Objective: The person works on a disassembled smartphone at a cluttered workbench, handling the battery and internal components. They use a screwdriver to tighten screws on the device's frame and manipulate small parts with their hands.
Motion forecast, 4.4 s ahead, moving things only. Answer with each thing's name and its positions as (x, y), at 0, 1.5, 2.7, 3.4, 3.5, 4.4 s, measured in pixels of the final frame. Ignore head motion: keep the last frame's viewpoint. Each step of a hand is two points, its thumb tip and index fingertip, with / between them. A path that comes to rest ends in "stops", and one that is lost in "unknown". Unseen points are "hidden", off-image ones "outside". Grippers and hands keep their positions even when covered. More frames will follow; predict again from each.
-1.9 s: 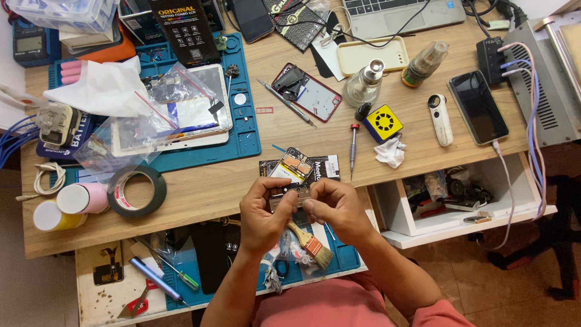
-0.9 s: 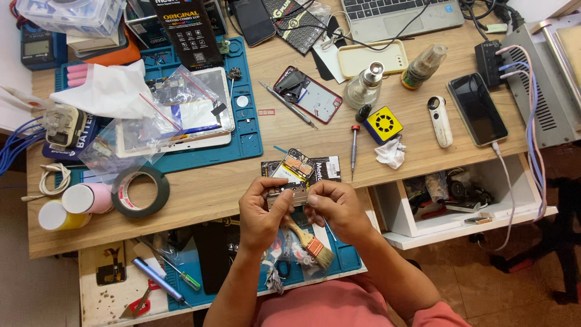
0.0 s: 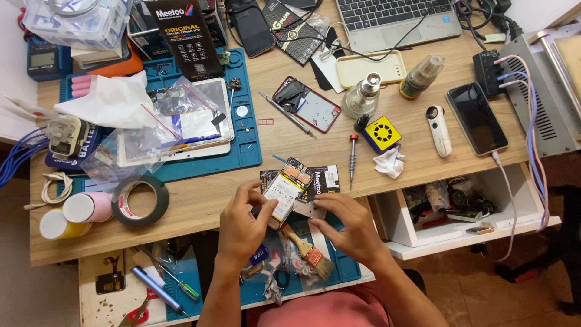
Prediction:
opened smartphone with exposed battery: (284, 192) (291, 208) (304, 228) (309, 232) (309, 232) (302, 231)
small black and silver motherboard cover plate: (305, 208) (334, 194) (306, 196) (308, 202) (308, 203) (302, 199)
left hand: (278, 201)/(262, 184) (290, 198)/(286, 186) (288, 201)/(296, 207) (293, 207)/(297, 220) (297, 208)/(303, 215) (289, 204)/(296, 213)
right hand: (313, 219)/(313, 204) (339, 206)/(337, 192) (317, 208)/(309, 195) (318, 199)/(315, 194) (318, 199)/(316, 196) (315, 201)/(309, 198)

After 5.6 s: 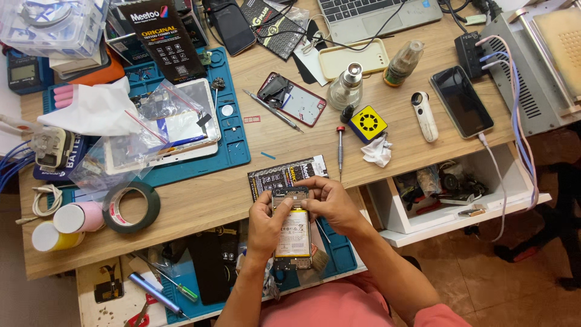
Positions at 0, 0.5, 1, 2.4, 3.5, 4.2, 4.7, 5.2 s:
opened smartphone with exposed battery: (292, 228) (292, 230) (293, 234) (291, 229) (299, 240) (304, 247) (305, 250) (306, 241)
small black and silver motherboard cover plate: (291, 196) (290, 200) (290, 204) (288, 198) (301, 210) (303, 215) (302, 217) (305, 207)
left hand: (291, 199)/(289, 195) (295, 202)/(290, 200) (296, 206)/(294, 204) (283, 199)/(286, 198) (300, 212)/(304, 210) (285, 204)/(296, 209) (288, 209)/(293, 212) (293, 212)/(295, 217)
right hand: (301, 203)/(295, 184) (304, 195)/(297, 188) (305, 196)/(302, 196) (307, 195)/(293, 185) (301, 199)/(296, 196) (301, 205)/(296, 203) (298, 208)/(295, 207) (304, 197)/(301, 195)

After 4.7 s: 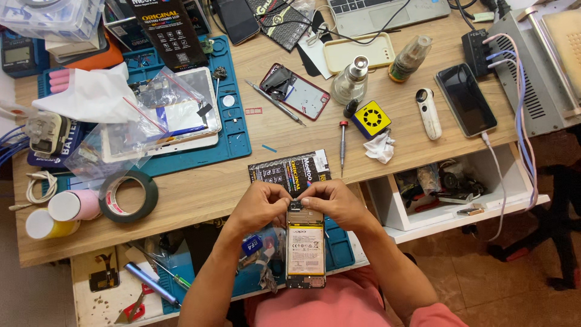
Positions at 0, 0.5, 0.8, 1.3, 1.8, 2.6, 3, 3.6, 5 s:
opened smartphone with exposed battery: (306, 244) (308, 235) (307, 235) (308, 231) (305, 232) (304, 234) (303, 235) (302, 232) (291, 176)
small black and silver motherboard cover plate: (304, 212) (308, 202) (307, 202) (305, 196) (302, 197) (300, 200) (301, 202) (302, 202) (265, 177)
left hand: (290, 203)/(295, 206) (295, 206)/(297, 211) (295, 204)/(293, 212) (293, 202)/(291, 210) (290, 196)/(287, 209) (282, 199)/(287, 199) (283, 201)/(288, 202) (298, 210)/(293, 218) (273, 186)/(271, 184)
right hand: (300, 203)/(297, 201) (307, 191)/(303, 189) (306, 191)/(302, 188) (305, 196)/(302, 172) (298, 197)/(294, 168) (297, 201)/(293, 171) (298, 202)/(293, 173) (304, 190)/(298, 186) (299, 194)/(291, 185)

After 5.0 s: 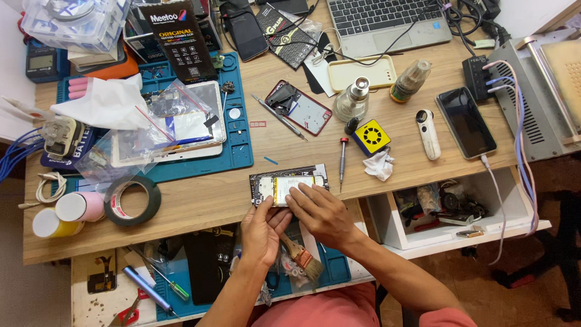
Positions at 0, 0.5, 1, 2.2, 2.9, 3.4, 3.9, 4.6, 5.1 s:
silver precision screwdriver with red cap: (342, 163) (342, 163) (341, 159) (314, 112) (316, 169) (305, 225) (298, 222) (291, 212) (288, 192)
left hand: (271, 198)/(270, 196) (258, 222)/(265, 217) (234, 137)/(235, 133) (251, 112)/(253, 109) (269, 134)/(285, 135) (271, 219)/(280, 212) (266, 215)/(268, 213) (262, 215)/(267, 209) (252, 207)/(260, 193)
right hand: (296, 207)/(288, 198) (302, 203)/(288, 195) (333, 167)/(343, 146) (313, 113)/(315, 112) (321, 170)/(327, 166) (311, 228)/(316, 222) (298, 225)/(304, 218) (296, 215)/(303, 205) (289, 195)/(290, 185)

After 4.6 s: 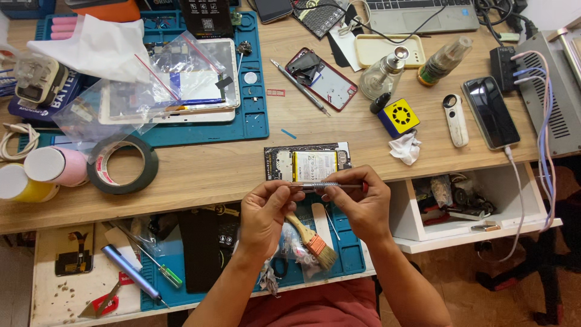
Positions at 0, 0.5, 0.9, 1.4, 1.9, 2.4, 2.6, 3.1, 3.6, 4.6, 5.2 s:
silver precision screwdriver with red cap: (323, 185) (324, 161) (315, 156) (312, 157) (315, 161) (326, 173) (327, 174) (327, 172) (321, 171) (331, 157) (309, 155)
left hand: (286, 189)/(290, 183) (272, 179)/(283, 164) (276, 177)/(283, 165) (279, 178)/(282, 165) (280, 176)/(279, 158) (283, 180)/(284, 175) (286, 182)/(285, 178) (281, 174)/(284, 178) (278, 172)/(281, 172) (253, 160)/(276, 152) (286, 173)/(285, 160)
right hand: (328, 189)/(336, 179) (323, 165)/(326, 153) (314, 158)/(313, 149) (309, 158)/(307, 149) (320, 162)/(322, 151) (327, 176)/(334, 164) (329, 178)/(335, 164) (330, 175)/(337, 163) (325, 175)/(333, 164) (329, 159)/(338, 152) (309, 156)/(309, 154)

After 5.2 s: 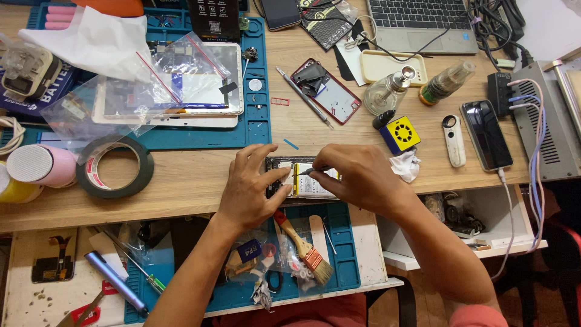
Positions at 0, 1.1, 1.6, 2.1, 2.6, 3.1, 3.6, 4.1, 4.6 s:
silver precision screwdriver with red cap: (317, 170) (315, 169) (326, 179) (336, 185) (330, 185) (334, 176) (318, 171) (314, 170) (313, 169)
left hand: (289, 185)/(289, 172) (290, 187)/(285, 168) (285, 194)/(288, 179) (289, 188)/(289, 185) (284, 182)/(285, 179) (274, 180)/(279, 168) (286, 185)/(287, 174) stops
right hand: (317, 171)/(317, 169) (314, 169)/(312, 167) (337, 180)/(340, 172) (339, 185)/(345, 178) (333, 188)/(341, 181) (339, 179)/(345, 171) (318, 171)/(318, 168) (313, 170)/(312, 167) (311, 169)/(312, 166)

